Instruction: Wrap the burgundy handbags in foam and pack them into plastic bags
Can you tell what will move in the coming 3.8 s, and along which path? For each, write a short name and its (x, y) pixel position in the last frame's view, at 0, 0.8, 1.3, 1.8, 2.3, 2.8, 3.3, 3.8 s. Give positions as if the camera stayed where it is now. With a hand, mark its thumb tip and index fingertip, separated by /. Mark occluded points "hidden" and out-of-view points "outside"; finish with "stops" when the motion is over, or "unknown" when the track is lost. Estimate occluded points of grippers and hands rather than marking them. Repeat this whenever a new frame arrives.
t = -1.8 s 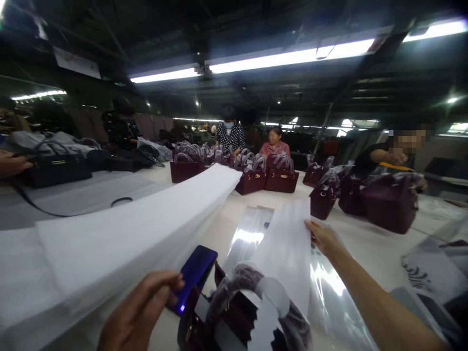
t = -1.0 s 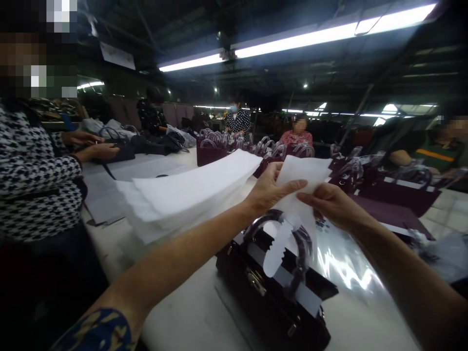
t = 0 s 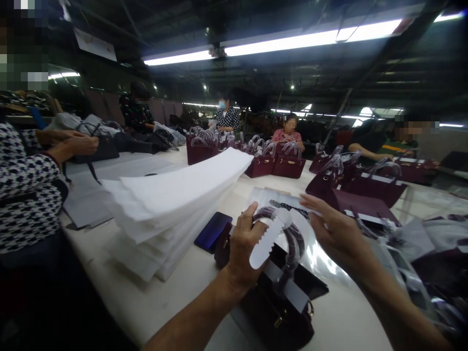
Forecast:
burgundy handbag: (272, 292) (276, 298) (266, 284) (282, 291) (279, 318) (264, 296) (276, 280) (272, 291)
white foam sheet: (274, 234) (275, 250) (293, 217) (303, 197) (300, 231) (301, 229) (309, 272) (282, 283)
left hand: (270, 234)/(271, 227) (266, 275)/(272, 269) unknown
right hand: (305, 218)/(298, 200) (287, 265)/(293, 269) (298, 252)/(306, 245) (304, 243)/(308, 247) (303, 280)/(308, 284) outside (298, 325)/(295, 325) outside/(319, 350)

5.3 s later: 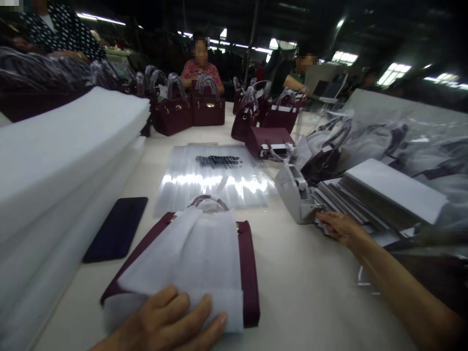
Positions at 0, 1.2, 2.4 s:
burgundy handbag: (186, 273) (188, 287) (180, 316)
white foam sheet: (186, 268) (186, 277) (183, 304)
left hand: (199, 326)/(223, 323) outside/(226, 320) (92, 345)/(96, 322)
right hand: (317, 220)/(324, 225) outside/(236, 345) (147, 306)/(138, 278)

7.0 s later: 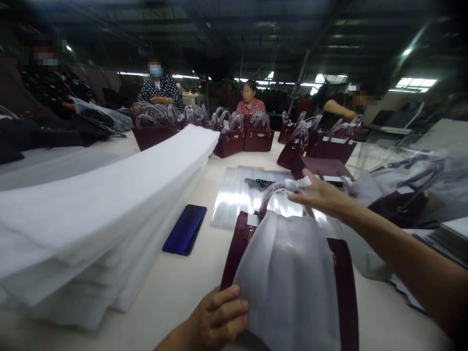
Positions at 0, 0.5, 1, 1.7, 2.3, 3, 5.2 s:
burgundy handbag: (289, 288) (297, 246) (281, 254) stops
white foam sheet: (289, 288) (298, 251) (285, 243) stops
left hand: (237, 326)/(246, 325) (207, 268)/(211, 247) (245, 231)/(251, 216) (254, 194)/(250, 199) (258, 201)/(251, 199) (258, 220)/(261, 199) (280, 200)/(278, 202)
right hand: (289, 198)/(296, 178) outside/(314, 331) (355, 243)/(347, 233) (294, 221)/(290, 215) (284, 228)/(279, 214) (286, 213)/(291, 218) (297, 210)/(287, 203)

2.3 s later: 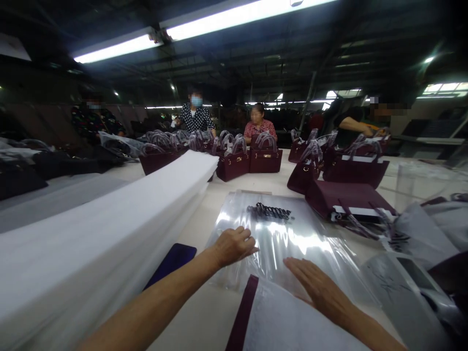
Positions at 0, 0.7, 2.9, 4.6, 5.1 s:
clear plastic bag: (274, 239) (272, 238) (264, 237) (266, 229) (276, 233)
left hand: (257, 250)/(248, 244) (257, 278)/(261, 246) (287, 250)/(285, 251) (332, 278)/(331, 282) (294, 271)/(288, 254)
right hand: (297, 293)/(288, 269) (299, 267)/(306, 274) (313, 268)/(297, 257) unknown

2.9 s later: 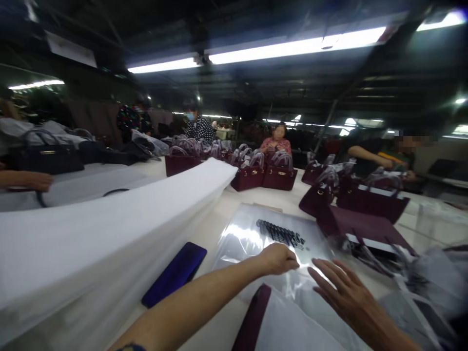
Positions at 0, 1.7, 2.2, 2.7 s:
clear plastic bag: (276, 252) (289, 247) (295, 252) (285, 253)
left hand: (299, 268)/(296, 269) (349, 293)/(347, 297) (309, 285)/(304, 268) (280, 247)/(278, 250)

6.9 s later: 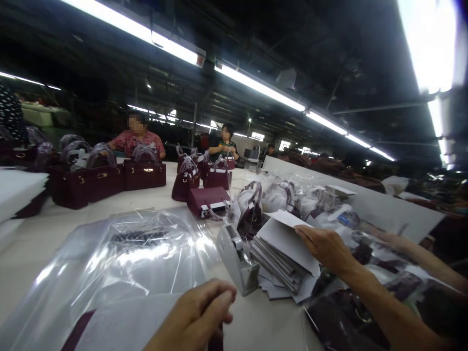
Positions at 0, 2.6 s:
white cardboard sheet: (289, 239) outside
right hand: (299, 233)/(293, 232) outside

